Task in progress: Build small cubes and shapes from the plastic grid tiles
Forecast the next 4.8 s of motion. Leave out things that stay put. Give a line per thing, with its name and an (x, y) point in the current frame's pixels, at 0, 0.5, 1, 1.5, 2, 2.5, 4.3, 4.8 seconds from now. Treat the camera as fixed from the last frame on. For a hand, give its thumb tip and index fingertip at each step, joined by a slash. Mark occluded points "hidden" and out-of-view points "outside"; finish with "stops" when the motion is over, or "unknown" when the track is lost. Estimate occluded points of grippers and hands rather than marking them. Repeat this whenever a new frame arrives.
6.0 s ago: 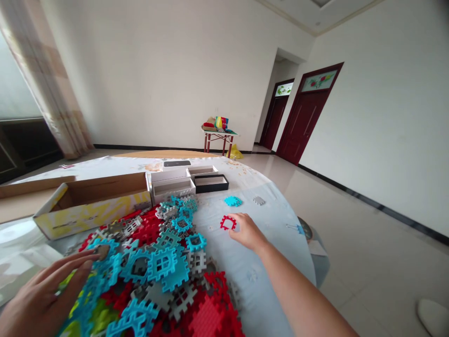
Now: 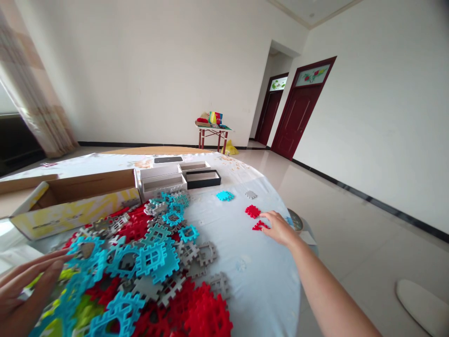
pile of plastic grid tiles: (144, 267) (144, 267) (144, 267) (144, 267) (127, 294) (131, 287) (140, 272) (140, 272)
right hand: (265, 228)/(259, 217) (271, 222)/(264, 216) (234, 228)/(230, 221) outside/(198, 288) (198, 330)/(188, 284) (204, 236)/(200, 220) (253, 214)/(254, 205) (251, 213)/(255, 201)

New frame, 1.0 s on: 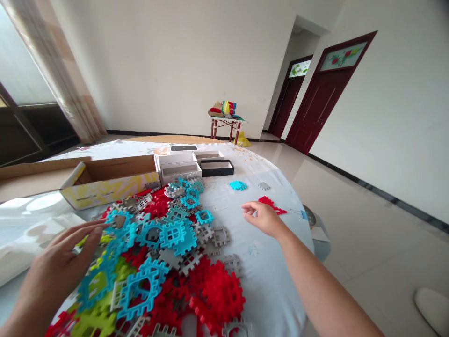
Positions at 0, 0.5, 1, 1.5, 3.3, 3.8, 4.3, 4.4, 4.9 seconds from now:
pile of plastic grid tiles: (161, 255) (161, 255) (156, 258) (158, 254) (164, 243) (164, 243) (164, 243) (164, 243) (157, 260)
right hand: (247, 215)/(243, 208) (225, 305)/(213, 263) (213, 298)/(204, 260) (219, 220)/(215, 204) (265, 204)/(267, 196) (264, 203)/(268, 192) (228, 228)/(226, 216) (219, 240)/(216, 222) (191, 251)/(187, 221)

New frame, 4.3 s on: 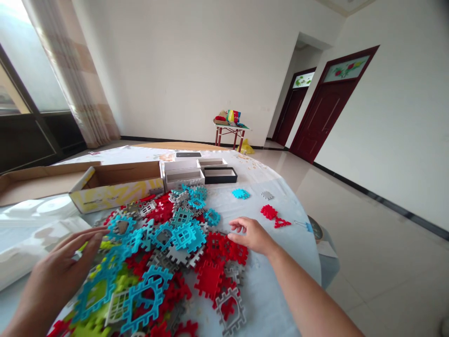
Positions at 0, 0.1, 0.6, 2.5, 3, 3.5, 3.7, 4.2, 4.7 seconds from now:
grey square tile: hidden hidden hidden (253, 197) (266, 193) stops
pile of plastic grid tiles: (163, 255) (163, 255) (157, 269) (170, 243) (170, 243) (170, 243) (170, 243) (158, 260) (161, 258)
right hand: (230, 238)/(228, 226) (220, 251)/(217, 232) (191, 261)/(188, 229) (254, 204)/(255, 193) (268, 198)/(269, 190) (236, 199)/(235, 193) (213, 225)/(210, 215) (217, 250)/(203, 246) (216, 242)/(207, 241)

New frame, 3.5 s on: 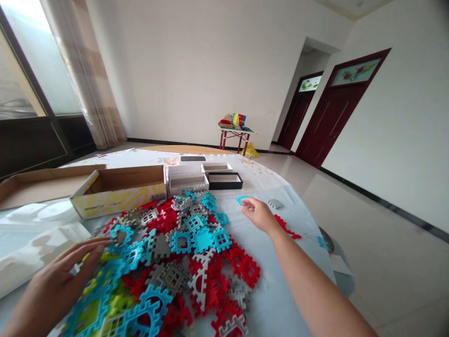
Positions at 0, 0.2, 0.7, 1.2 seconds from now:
pile of plastic grid tiles: (168, 266) (168, 266) (158, 281) (161, 280)
right hand: (243, 208)/(242, 201) (218, 238)/(215, 226) (223, 266)/(207, 261) (221, 257)/(211, 255)

